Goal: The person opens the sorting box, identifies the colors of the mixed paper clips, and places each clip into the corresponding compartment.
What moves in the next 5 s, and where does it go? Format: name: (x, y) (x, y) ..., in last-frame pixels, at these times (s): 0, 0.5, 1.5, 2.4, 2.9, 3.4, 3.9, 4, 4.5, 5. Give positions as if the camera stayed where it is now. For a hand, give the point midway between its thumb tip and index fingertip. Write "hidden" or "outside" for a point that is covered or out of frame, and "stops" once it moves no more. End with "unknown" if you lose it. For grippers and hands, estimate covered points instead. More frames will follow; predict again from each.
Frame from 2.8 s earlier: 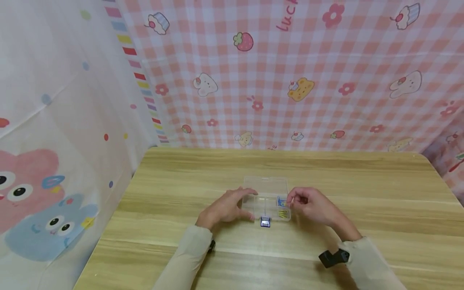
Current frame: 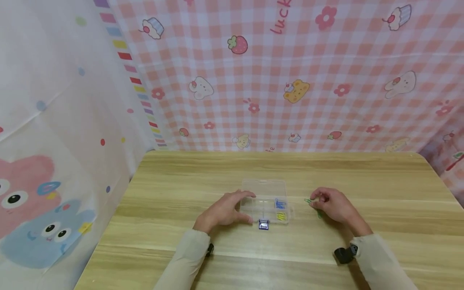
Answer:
green paper clip: (309, 201) (308, 201) (308, 201) (296, 198) (281, 199) (272, 203) (269, 204) stops
right hand: (306, 199) (306, 200) (306, 202) (296, 198) (282, 198) (273, 198) (271, 198) (271, 197) (290, 198) (310, 203)

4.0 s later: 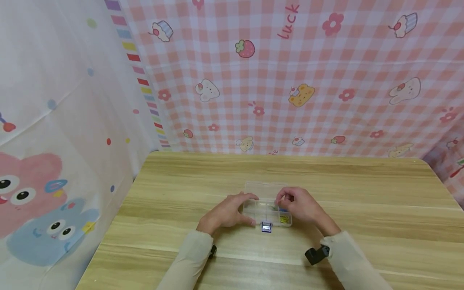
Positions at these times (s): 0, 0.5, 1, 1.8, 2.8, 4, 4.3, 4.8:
right hand: (275, 200) (294, 201) (314, 206) (319, 212) (317, 213) (320, 215) (320, 214) (314, 208)

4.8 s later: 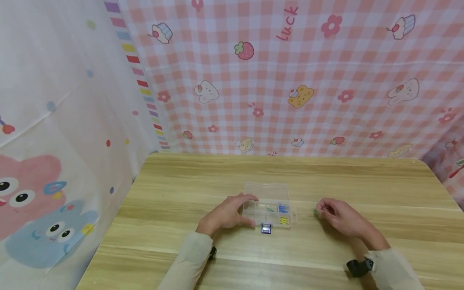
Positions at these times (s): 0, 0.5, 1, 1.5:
green paper clip: (316, 212) (296, 201) (281, 199) (273, 201)
right hand: (314, 209) (296, 199) (282, 197) (276, 198)

